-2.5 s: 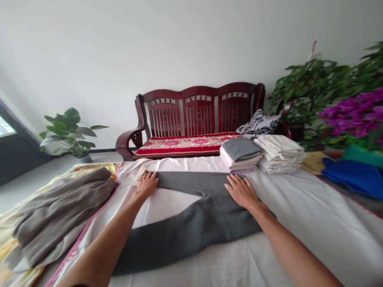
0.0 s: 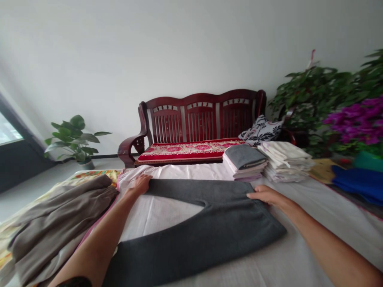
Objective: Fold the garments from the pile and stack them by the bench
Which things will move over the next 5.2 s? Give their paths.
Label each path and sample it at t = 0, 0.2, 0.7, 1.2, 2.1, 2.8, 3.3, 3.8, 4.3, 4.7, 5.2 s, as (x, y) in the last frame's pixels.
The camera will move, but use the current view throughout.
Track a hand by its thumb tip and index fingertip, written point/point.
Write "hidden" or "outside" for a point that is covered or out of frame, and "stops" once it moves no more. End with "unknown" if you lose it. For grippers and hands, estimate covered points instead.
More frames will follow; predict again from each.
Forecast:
dark grey leggings with lace cuffs: (206, 217) (207, 218) (203, 220) (198, 240) (201, 239) (210, 211) (209, 210) (209, 213) (210, 213) (209, 212) (205, 211)
left hand: (146, 184)/(153, 179) (148, 183)/(152, 182) (127, 192)/(130, 190) (100, 254)/(97, 260) (122, 256)/(125, 245) (159, 198)/(160, 191) (203, 191)/(205, 195) (220, 193)/(213, 201) (217, 201)/(217, 198) (207, 201)/(204, 194) (164, 197)/(158, 198)

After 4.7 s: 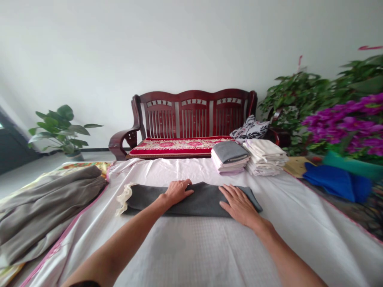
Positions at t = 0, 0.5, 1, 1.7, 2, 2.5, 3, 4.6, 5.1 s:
left hand: (193, 191)/(191, 185) (152, 187)/(147, 187) (147, 191)/(149, 186) (173, 206)/(176, 193) (195, 200)/(195, 187) (153, 201)/(152, 188) (150, 208)/(152, 195) (139, 180)/(145, 181) (202, 215)/(205, 199)
right hand: (222, 202)/(219, 188) (222, 201)/(220, 187) (221, 199)/(219, 187) (217, 193)/(213, 192) (195, 195)/(195, 185) (232, 195)/(232, 183) (233, 194)/(232, 184) unknown

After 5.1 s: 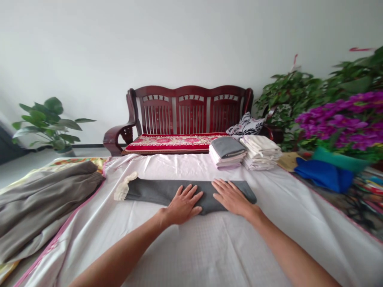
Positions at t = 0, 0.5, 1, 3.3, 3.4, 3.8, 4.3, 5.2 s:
dark grey leggings with lace cuffs: (191, 195) (191, 195) (189, 194) (193, 195) (192, 195) (196, 179) (193, 189) (195, 192)
left hand: (202, 208)/(203, 193) (207, 226)/(213, 200) (209, 229)/(212, 204) (138, 185)/(146, 181) (136, 186)/(143, 181) (134, 170)/(134, 168) (126, 196)/(133, 195) (185, 196)/(189, 182)
right hand: (213, 195)/(210, 185) (246, 180)/(249, 191) (243, 185)/(247, 184) unknown

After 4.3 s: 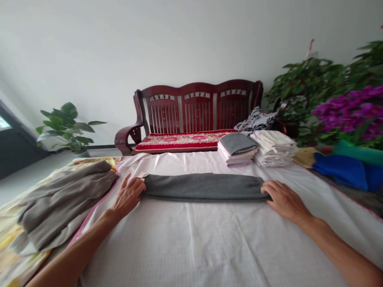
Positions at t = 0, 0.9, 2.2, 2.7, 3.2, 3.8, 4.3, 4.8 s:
dark grey leggings with lace cuffs: (203, 187) (205, 190) (205, 190) (201, 189) (196, 187) (188, 186) (185, 187) (183, 188)
left hand: (139, 194)/(145, 193) (195, 194)/(198, 180) (219, 196)/(220, 183) (228, 199)/(231, 185) (214, 176)/(220, 170) (189, 170)/(205, 173) (196, 178)/(192, 174) (192, 186)/(188, 184)
right hand: (272, 198)/(264, 195) (211, 191)/(209, 178) (258, 179)/(258, 184) unknown

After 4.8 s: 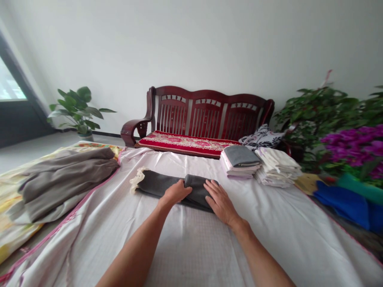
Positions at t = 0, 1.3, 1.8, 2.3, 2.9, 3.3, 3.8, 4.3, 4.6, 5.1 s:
dark grey leggings with lace cuffs: (181, 190) (181, 190) (181, 190) (182, 189) (168, 178) (158, 175) (153, 178) (156, 180) (156, 180) (153, 180)
left hand: (190, 189)/(186, 187) (190, 185)/(188, 176) (190, 186)/(190, 175) (194, 206)/(191, 183) (183, 195)/(183, 183) (170, 198)/(172, 189) (130, 194)/(142, 188) (158, 174)/(160, 166) (157, 181)/(158, 170) unknown
right hand: (207, 196)/(202, 184) (209, 197)/(202, 188) (214, 191)/(213, 182) (211, 195)/(209, 194) (185, 181)/(186, 170) (170, 180)/(169, 169) (160, 180)/(163, 171) (166, 173)/(163, 168) (161, 181)/(160, 172) (162, 182)/(162, 172)

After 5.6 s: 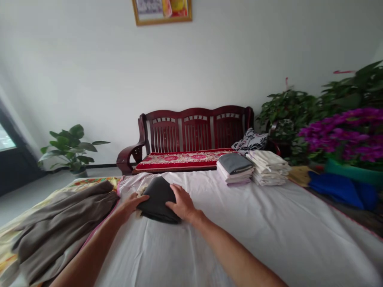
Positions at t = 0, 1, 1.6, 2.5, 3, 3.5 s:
dark grey leggings with lace cuffs: (160, 200) (212, 190) (238, 150) (236, 159) stops
left hand: (152, 195)/(150, 195) (203, 179)/(203, 180) (204, 196)/(197, 191) (206, 201)/(203, 194) (206, 205)/(206, 197) (158, 200)/(161, 191)
right hand: (167, 203)/(169, 183) (214, 178)/(210, 180) (242, 140)/(235, 147) (230, 150)/(232, 147) unknown

